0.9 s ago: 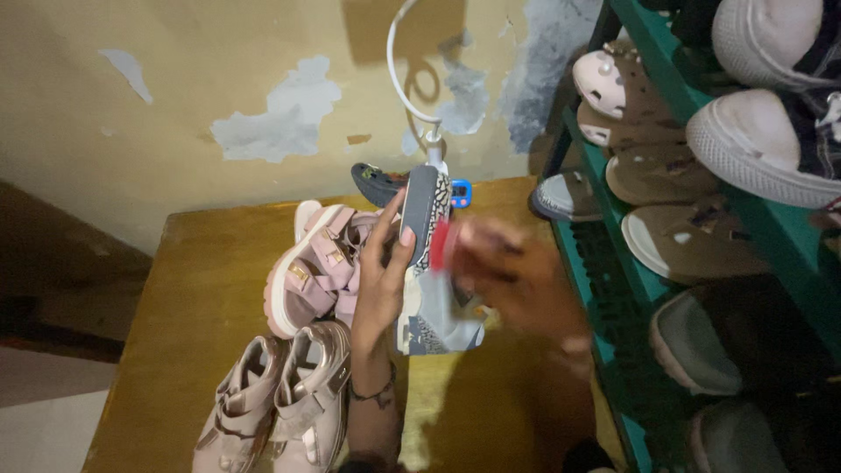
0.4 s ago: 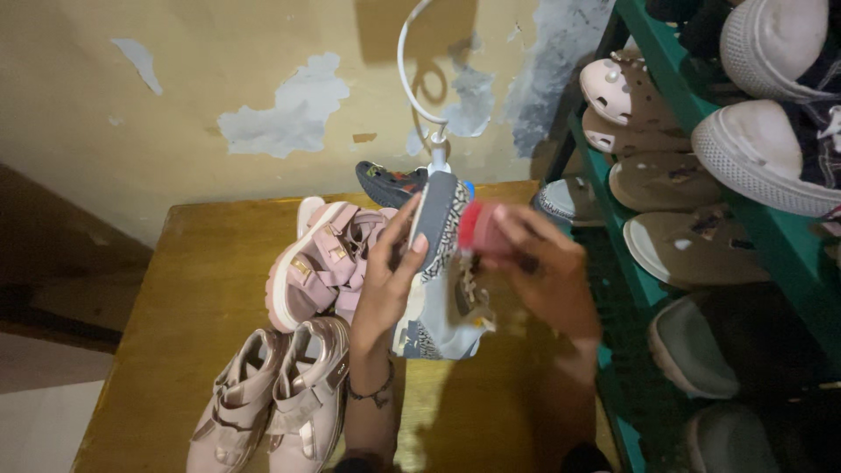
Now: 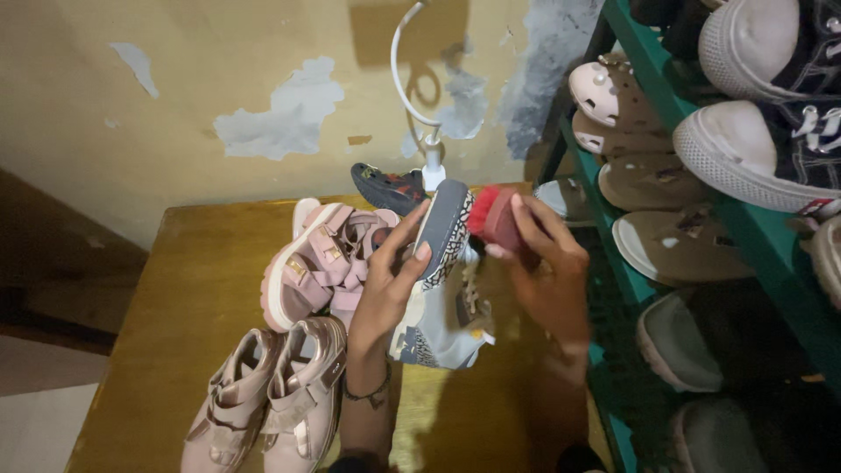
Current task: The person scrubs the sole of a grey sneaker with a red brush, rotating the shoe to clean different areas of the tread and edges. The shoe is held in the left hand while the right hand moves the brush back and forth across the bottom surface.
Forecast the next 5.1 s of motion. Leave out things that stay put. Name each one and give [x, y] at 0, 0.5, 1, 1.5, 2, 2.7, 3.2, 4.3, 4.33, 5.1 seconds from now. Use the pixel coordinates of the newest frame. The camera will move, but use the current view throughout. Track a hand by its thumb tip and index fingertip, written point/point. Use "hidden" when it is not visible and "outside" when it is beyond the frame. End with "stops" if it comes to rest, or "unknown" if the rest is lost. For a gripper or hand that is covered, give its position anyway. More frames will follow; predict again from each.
grey sneaker with patterned trim: [442, 276] [431, 275] [441, 284] [438, 294] [437, 299] [429, 289] [406, 244] [349, 245] [342, 242] [356, 234]
red scrub brush: [497, 218] [457, 290] [481, 229] [459, 264] [461, 262] [462, 253] [483, 241] [412, 269] [420, 258] [492, 254]
left hand: [428, 248]/[425, 206] [421, 247]/[422, 206] [412, 240]/[432, 209] [406, 238]/[438, 239] [404, 244]/[433, 227] [413, 254]/[415, 219] [350, 233]/[343, 204] [295, 300]/[291, 249] [291, 301]/[287, 249] [258, 257]/[289, 195]
right hand: [503, 253]/[522, 205] [474, 321]/[456, 272] [483, 266]/[502, 215] [465, 294]/[462, 258] [484, 266]/[489, 229] [472, 280]/[474, 233] [483, 268]/[506, 215] [430, 290]/[413, 244] [434, 281]/[422, 236] [498, 251]/[497, 215]

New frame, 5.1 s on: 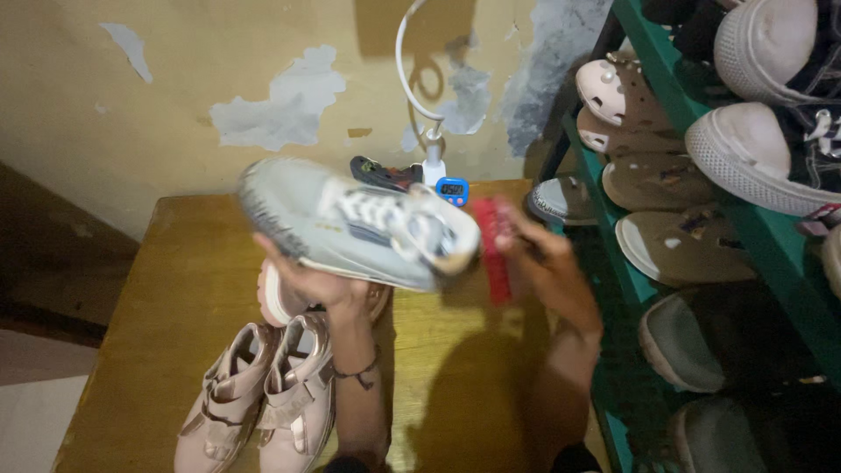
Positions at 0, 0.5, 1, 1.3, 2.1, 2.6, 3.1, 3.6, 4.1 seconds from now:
grey sneaker with patterned trim: [357, 226] [440, 269] [433, 270] [436, 263] stops
red scrub brush: [495, 248] [492, 242] [484, 237] [484, 216] [497, 222] [494, 235] [503, 211] [460, 272] [465, 250]
left hand: [257, 248]/[288, 184] [372, 228]/[402, 209] [397, 233]/[415, 205] [426, 236]/[420, 202] [437, 251]/[428, 207] [434, 253]/[427, 209] [432, 248]/[422, 206] [425, 241]/[417, 203] [422, 246]/[416, 206]
right hand: [502, 245]/[501, 209] [499, 237]/[496, 196] [481, 250]/[501, 195] [486, 244]/[503, 193] [495, 257]/[513, 207] [496, 269]/[499, 219] [497, 242]/[521, 196] [465, 310]/[456, 272] [474, 284]/[455, 277]

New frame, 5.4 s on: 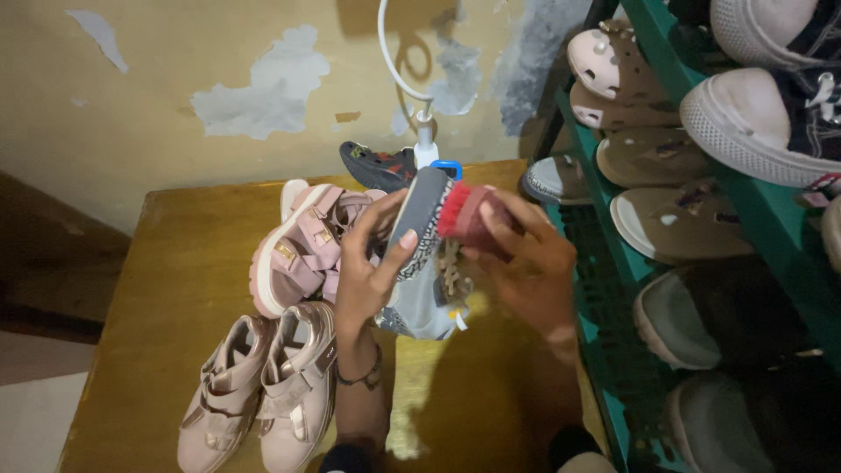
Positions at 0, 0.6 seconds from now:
red scrub brush: [472, 217] [444, 233]
right hand: [467, 260]/[484, 212] [450, 270]/[429, 252]

